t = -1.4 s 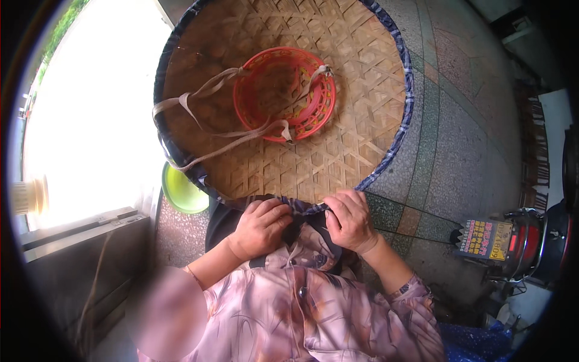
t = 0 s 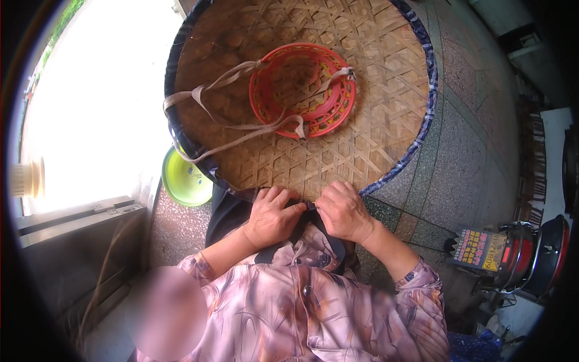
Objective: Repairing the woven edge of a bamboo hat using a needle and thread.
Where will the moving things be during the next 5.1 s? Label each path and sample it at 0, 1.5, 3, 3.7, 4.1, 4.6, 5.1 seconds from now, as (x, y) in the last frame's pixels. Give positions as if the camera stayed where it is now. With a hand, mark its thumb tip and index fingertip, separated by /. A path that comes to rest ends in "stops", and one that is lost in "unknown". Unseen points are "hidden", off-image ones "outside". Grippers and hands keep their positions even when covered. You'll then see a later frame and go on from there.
sewing needle with thread: hidden (311, 188) hidden (335, 229) (331, 225) stops
left hand: (296, 216)/(304, 207) (303, 205)/(302, 200) (314, 206)/(314, 197) (320, 208)/(322, 202) stops
right hand: (323, 208)/(323, 206) (316, 209)/(314, 201) (328, 201)/(327, 197) (349, 221)/(349, 217) (337, 221)/(336, 218) stops

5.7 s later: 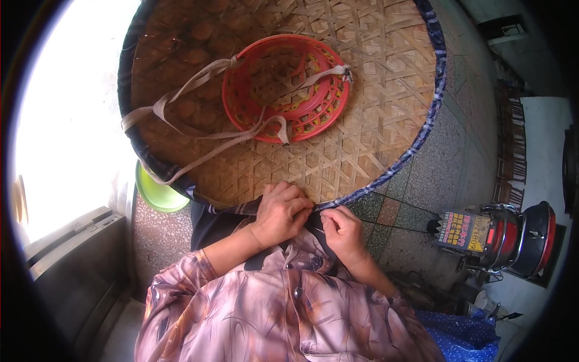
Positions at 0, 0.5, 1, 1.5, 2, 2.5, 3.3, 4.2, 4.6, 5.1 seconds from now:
woven bamboo hat with blue cloth rim: (283, 89) (283, 89) (283, 89) (284, 89) (284, 89) (284, 88) (287, 83) (299, 77) (287, 79) (284, 80)
sewing needle with thread: (319, 229) (318, 229) (317, 228) (315, 220) (314, 213) (314, 211) hidden hidden (315, 177) (358, 119)
left hand: (308, 212)/(311, 206) (307, 213)/(310, 207) (307, 213)/(308, 208) (308, 211)/(310, 204) (304, 211)/(308, 205) (302, 210)/(306, 207) (303, 208)/(307, 203) (309, 221)/(314, 208) (298, 223)/(304, 210) (308, 222)/(328, 203)
right hand: (326, 216)/(325, 215) (325, 217)/(325, 215) (324, 215)/(324, 213) (326, 216)/(324, 215) (324, 217)/(323, 216) (323, 216)/(323, 215) (318, 200)/(323, 199) (335, 198)/(338, 194) (320, 178)/(323, 173) (377, 118)/(363, 107)

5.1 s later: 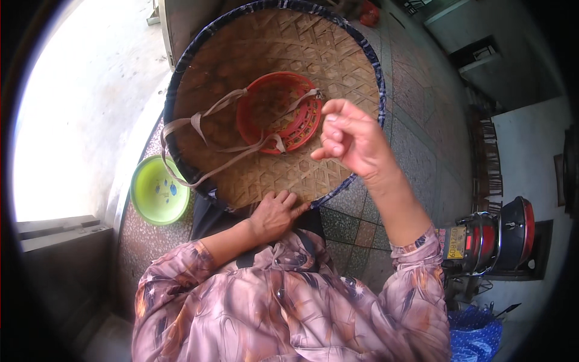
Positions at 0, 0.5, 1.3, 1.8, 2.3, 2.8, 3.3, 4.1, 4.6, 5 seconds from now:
sewing needle with thread: (324, 116) hidden hidden hidden (328, 214) hidden hidden (345, 208) (347, 206) (362, 206)
left hand: (292, 220)/(309, 203) (297, 219)/(308, 203) (312, 195)/(311, 199) (300, 178)/(304, 186) (307, 192)/(310, 194) (306, 188)/(310, 191) (307, 187)/(311, 192) (306, 189)/(310, 195) (308, 188)/(311, 197) (294, 171)/(301, 177)

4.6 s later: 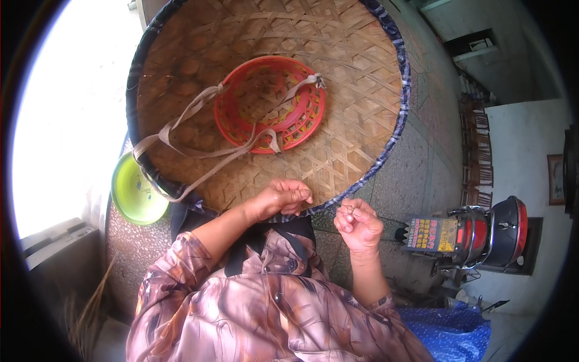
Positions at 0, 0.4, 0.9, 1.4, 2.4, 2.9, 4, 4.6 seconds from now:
sewing needle with thread: (349, 212) (365, 211) hidden hidden (367, 203) (302, 166) (307, 173) (307, 168)
left hand: (305, 190)/(308, 200) (290, 173)/(298, 180) (266, 148)/(275, 150) (272, 149)/(282, 154) (305, 192)/(308, 195) (285, 175)/(285, 163) (290, 178)/(296, 179) (290, 189)/(302, 191)
right hand: (360, 211)/(353, 213) (371, 209)/(364, 211) (396, 198)/(393, 193) (309, 217)/(309, 219) (371, 205)/(365, 202) (311, 167)/(304, 166) stops

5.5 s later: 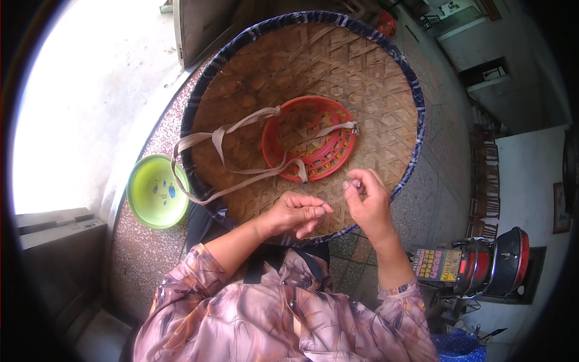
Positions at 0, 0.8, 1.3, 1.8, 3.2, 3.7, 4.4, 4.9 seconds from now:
sewing needle with thread: (346, 183) (343, 204) (346, 202) (352, 202) (338, 202) (349, 197) (333, 202) (323, 218)
left hand: (321, 210)/(330, 211) (325, 215)/(328, 210) (311, 192)/(313, 195) (316, 206)/(321, 210) (314, 200)/(315, 200) (317, 204)/(323, 212) (308, 198)/(310, 201) (298, 209)/(300, 212)
right hand: (347, 183)/(349, 182) (346, 203)/(346, 205) (343, 213)/(343, 215) (349, 212)/(350, 214) (343, 199)/(342, 203) (348, 206)/(346, 209) (339, 199)/(335, 202) (327, 219)/(327, 221)

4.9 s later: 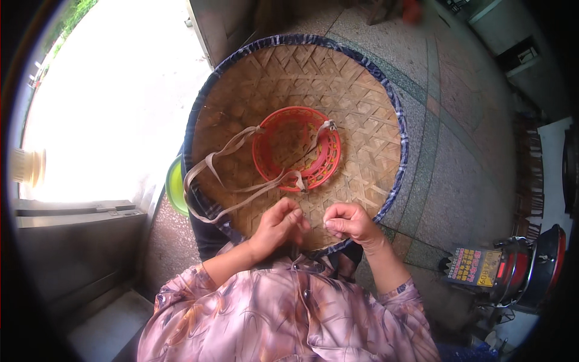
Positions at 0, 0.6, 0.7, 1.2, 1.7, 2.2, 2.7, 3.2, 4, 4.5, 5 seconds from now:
sewing needle with thread: (323, 224) (341, 224) (341, 222) (334, 188) (331, 192) (351, 181) (326, 197) (368, 184) (333, 213) (330, 216) (342, 200)
left hand: (299, 212)/(301, 216) (300, 193)/(306, 197) (307, 198)/(313, 201) (327, 202)/(331, 200) (328, 197)/(327, 198) (320, 212)/(331, 216) (312, 208)/(323, 210) (318, 211)/(328, 213) (319, 210)/(333, 195) (320, 214)/(334, 196) (326, 215)/(333, 212)
right hand: (327, 225)/(327, 227) (348, 222)/(345, 226) (348, 221)/(345, 225) (337, 189)/(334, 191) (335, 189)/(331, 191) (352, 179)/(349, 183) (328, 196)/(328, 199) (368, 185)/(362, 180) (340, 216)/(337, 209) (339, 217)/(336, 213) (346, 201)/(345, 201)

